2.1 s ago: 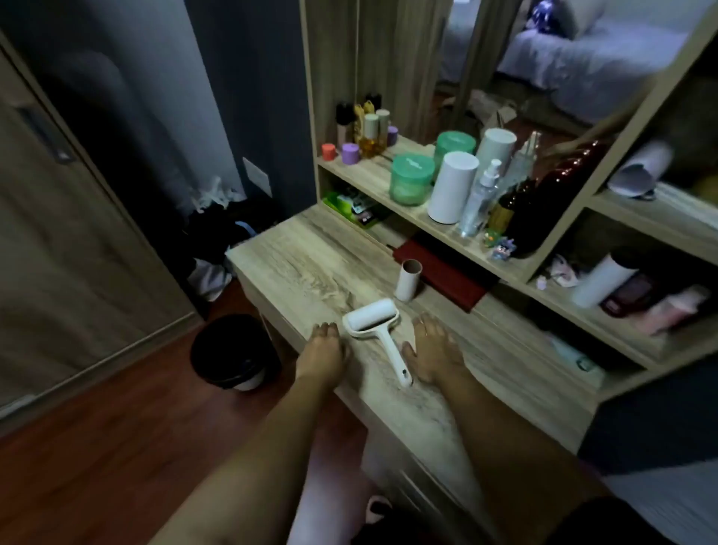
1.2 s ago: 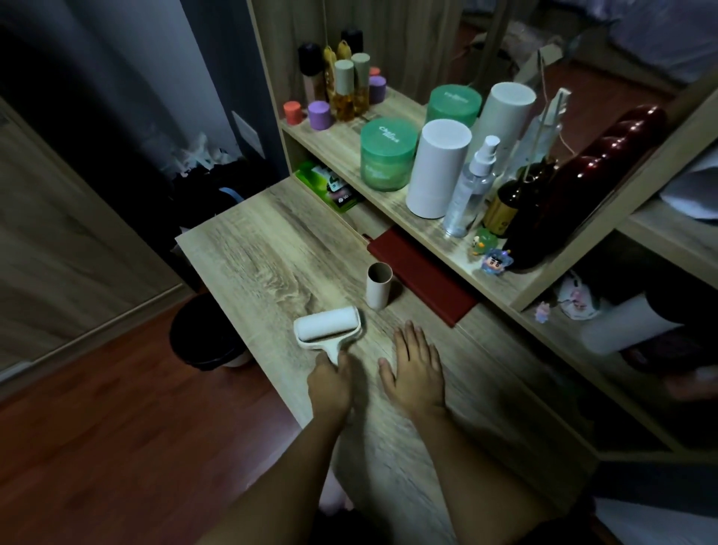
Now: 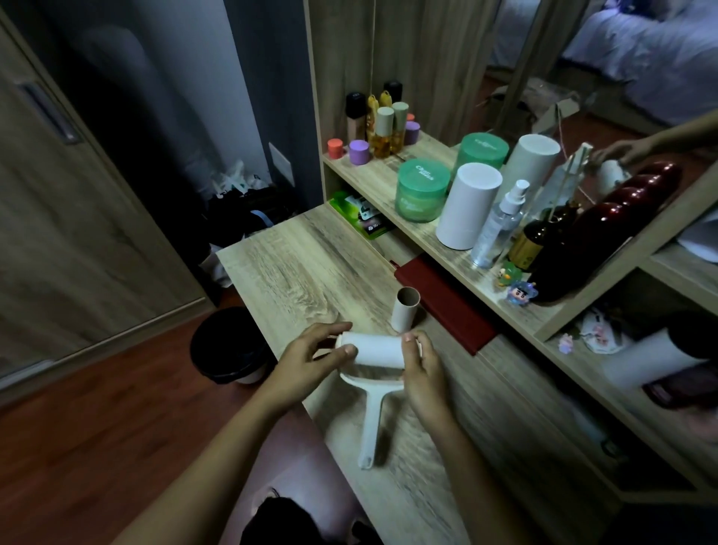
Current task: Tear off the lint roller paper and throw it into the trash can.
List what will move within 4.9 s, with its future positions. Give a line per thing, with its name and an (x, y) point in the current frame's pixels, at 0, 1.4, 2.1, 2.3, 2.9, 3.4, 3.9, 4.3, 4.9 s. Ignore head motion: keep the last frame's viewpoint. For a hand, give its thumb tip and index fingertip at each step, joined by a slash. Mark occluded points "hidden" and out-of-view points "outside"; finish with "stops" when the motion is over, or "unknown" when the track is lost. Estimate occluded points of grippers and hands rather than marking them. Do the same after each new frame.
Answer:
white lint roller handle: (375, 390) (382, 387) (396, 408) (400, 409) (403, 409) (398, 409) (411, 414) stops
white lint paper roll: (375, 351) (384, 343) (389, 361) (385, 366) (382, 369) (373, 369) (364, 363) (358, 363) (336, 358)
round white end cap: hidden hidden hidden hidden hidden hidden hidden (326, 366) (304, 363)
left hand: (351, 351)/(352, 326) (365, 343)/(360, 323) (366, 355)/(364, 340) (362, 366)/(356, 352) (359, 369)/(353, 360) (350, 365)/(350, 359) (341, 362)/(339, 352) (334, 361)/(333, 352) (312, 357)/(307, 350)
right hand: (406, 333)/(397, 334) (418, 333)/(407, 332) (424, 355)/(409, 351) (417, 354)/(404, 344) (415, 353)/(399, 350) (407, 356)/(390, 351) (417, 363)/(406, 360) (414, 343)/(409, 338) (384, 353)/(382, 343)

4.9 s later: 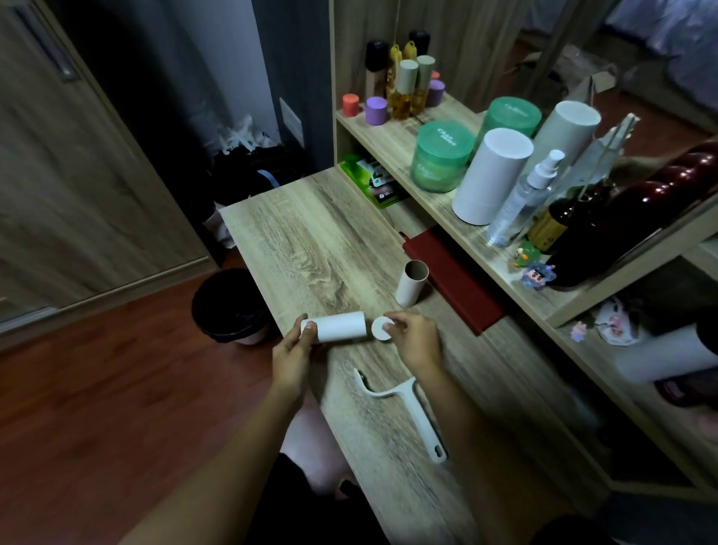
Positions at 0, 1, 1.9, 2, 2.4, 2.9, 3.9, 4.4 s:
white lint paper roll: (337, 327) (382, 325) (391, 326) (398, 318) (400, 316) (308, 297) (246, 321) (248, 320)
round white end cap: (304, 329) (349, 324) (347, 303) (348, 325) (347, 337) hidden hidden hidden
left hand: (312, 324)/(307, 317) (351, 320)/(354, 306) (358, 309)/(344, 304) (363, 329)/(348, 319) (355, 351)/(344, 316) (248, 296)/(236, 278) (194, 307)/(182, 304) (198, 315)/(192, 317)
right hand: (386, 326)/(385, 315) (399, 325)/(407, 311) (382, 352)/(394, 321) (385, 343)/(401, 315) (386, 336)/(403, 308) (274, 316)/(290, 290) (216, 318)/(232, 314) (219, 312)/(237, 304)

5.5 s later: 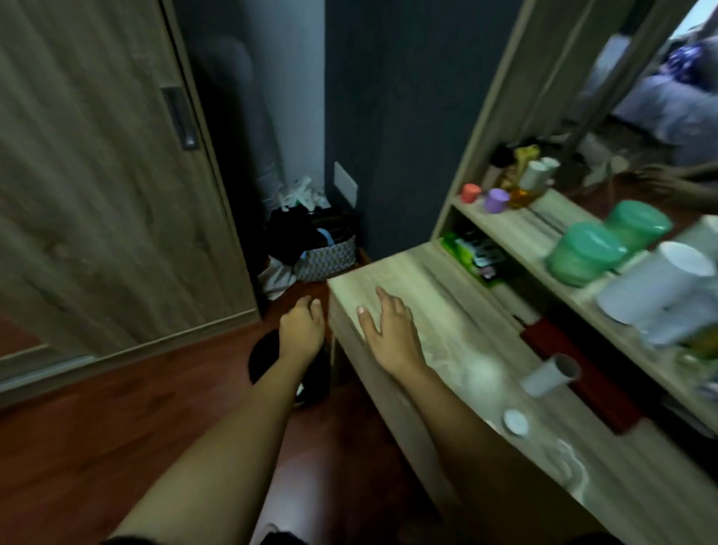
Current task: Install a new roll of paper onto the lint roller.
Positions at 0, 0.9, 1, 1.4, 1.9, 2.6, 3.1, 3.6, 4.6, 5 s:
white lint paper roll: (550, 375) (546, 376) (543, 375) (542, 374) (547, 388) (554, 392) (544, 382) (542, 369) (528, 384) (523, 383)
round white end cap: (515, 423) (515, 423) (515, 423) (515, 423) (515, 423) (515, 423) (515, 423) (515, 423) (579, 391) (576, 385)
round white end cap: hidden (500, 437) (498, 435) (502, 436) (541, 389) (564, 402) (555, 397) (534, 380) (509, 388) (501, 391)
left hand: (322, 304)/(318, 304) (494, 444)/(500, 422) (496, 443)/(497, 426) (505, 437)/(493, 415) (550, 397)/(539, 375) (577, 414)/(556, 381) (571, 410)/(547, 374) (544, 391)/(526, 358) (510, 389)/(522, 380) (504, 391)/(507, 385)
right hand: (370, 309)/(386, 285) (550, 388)/(564, 353) (548, 385)/(559, 354) (543, 385)/(548, 359) (565, 413)/(553, 377) (570, 413)/(552, 374) (559, 414)/(576, 347) (517, 423)/(509, 407) (589, 405)/(579, 370) (584, 397)/(574, 373)

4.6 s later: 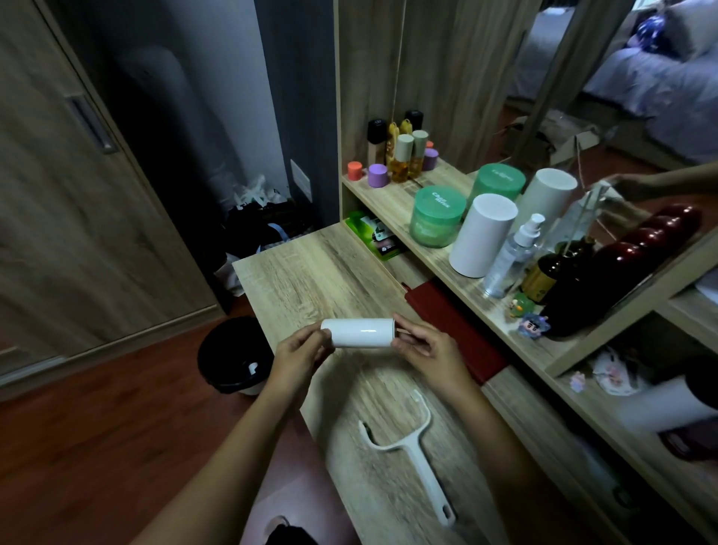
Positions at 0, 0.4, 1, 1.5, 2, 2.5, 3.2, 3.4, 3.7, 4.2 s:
white lint roller handle: (411, 443) (411, 443) (411, 445) (408, 416) (403, 377) (399, 382) (386, 376) (385, 375) stops
white lint paper roll: (359, 333) (357, 333) (366, 324) (354, 340) (352, 369) (356, 378) (350, 368) (346, 366) (341, 364) (343, 358)
round white end cap: (395, 333) (392, 328) (393, 316) (382, 337) (371, 400) (368, 412) (359, 403) (354, 405) (347, 405) hidden
left hand: (328, 334)/(335, 325) (326, 337)/(330, 332) (333, 324)/(337, 327) (326, 339)/(330, 342) (333, 348)/(339, 342) (341, 353)/(344, 352) (371, 372)/(349, 331) (365, 372)/(349, 331) (361, 373)/(342, 330) (366, 379)/(347, 323)
right hand: (394, 343)/(393, 314) (391, 337)/(388, 317) (415, 400)/(434, 397) (417, 369)/(403, 390) (393, 327)/(394, 363) (386, 335)/(389, 373) (382, 327)/(379, 359) (382, 326)/(378, 356) (382, 324)/(378, 353) (383, 317)/(377, 344)

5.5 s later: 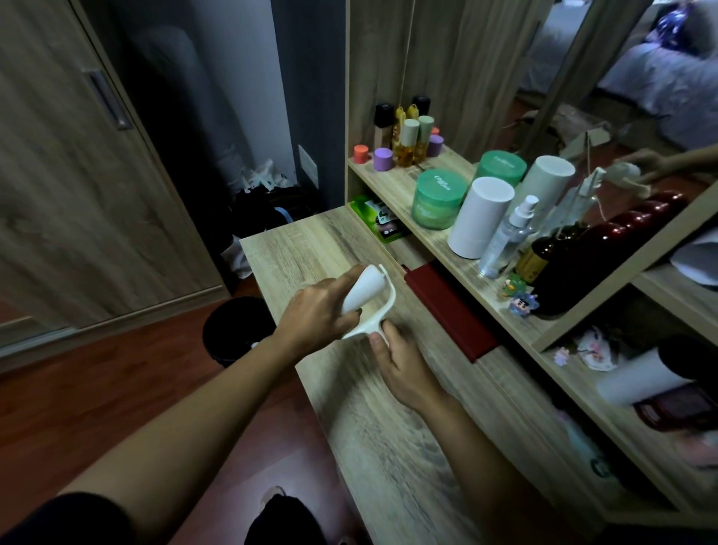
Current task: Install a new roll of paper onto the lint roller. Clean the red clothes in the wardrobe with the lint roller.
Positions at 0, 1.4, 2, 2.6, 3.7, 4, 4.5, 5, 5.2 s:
white lint roller handle: (372, 325) (396, 324) (385, 322) (346, 310) (112, 132) (136, 89) (137, 75) (73, 77) (36, 78)
white lint paper roll: (359, 291) (379, 293) (374, 284) (331, 273) (96, 105) (125, 66) (126, 55) (60, 56) (21, 56)
wooden sliding wardrobe door: (99, 197) (99, 197) (99, 197) (99, 197) (99, 197) (99, 197) (3, 70) outside outside
left hand: (354, 313)/(362, 258) (371, 340)/(380, 317) (354, 325)/(356, 293) (318, 297)/(304, 270) (65, 144)/(64, 128) (101, 122)/(105, 118) (104, 116)/(98, 122) (42, 119)/(40, 129) outside
right hand: (370, 332)/(366, 336) (392, 339)/(383, 344) (387, 332)/(379, 336) (340, 321)/(340, 326) (101, 137)/(111, 147) (128, 94)/(136, 103) (129, 79)/(135, 90) (68, 83)/(71, 93) (28, 83)/(37, 94)

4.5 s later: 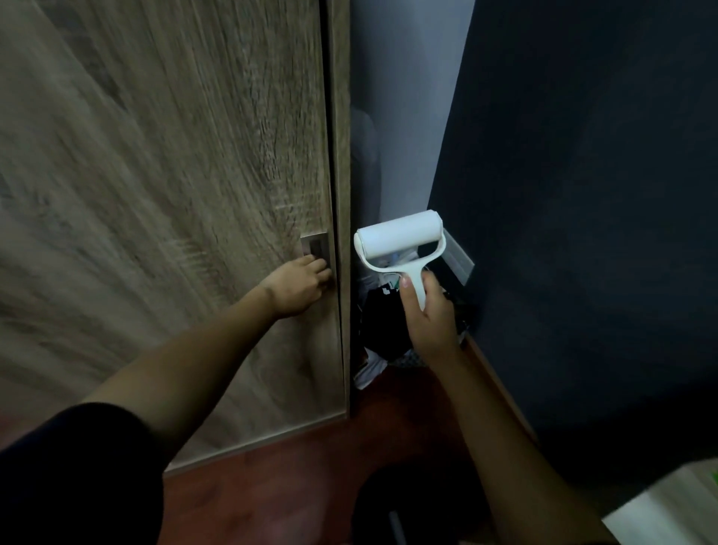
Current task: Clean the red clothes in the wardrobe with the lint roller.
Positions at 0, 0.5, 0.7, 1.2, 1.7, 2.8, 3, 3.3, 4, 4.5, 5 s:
white lint roller handle: (413, 270) (323, 288) (265, 293) (124, 307) (29, 320) (111, 281) (159, 261) (193, 207) (5, 125) outside outside
white lint paper roll: (398, 234) (307, 250) (246, 254) (94, 267) outside (87, 238) (140, 218) (173, 167) outside outside outside
wooden sliding wardrobe door: (185, 230) outside outside outside outside outside stops
red polo shirt: hidden hidden hidden (67, 135) (67, 135) (67, 135) (67, 135) (39, 130) outside outside outside
left hand: (312, 291)/(296, 293) (231, 309)/(219, 313) (169, 325)/(162, 327) (15, 359)/(13, 359) outside outside (48, 194)/(36, 167) (53, 186)/(49, 199) outside outside outside
right hand: (403, 279)/(402, 289) (314, 300)/(315, 315) (252, 307)/(258, 315) (110, 322)/(119, 337) (25, 333)/(18, 350) (100, 290)/(105, 298) (147, 270)/(151, 278) (181, 218)/(184, 230) (4, 147)/(3, 142) outside outside

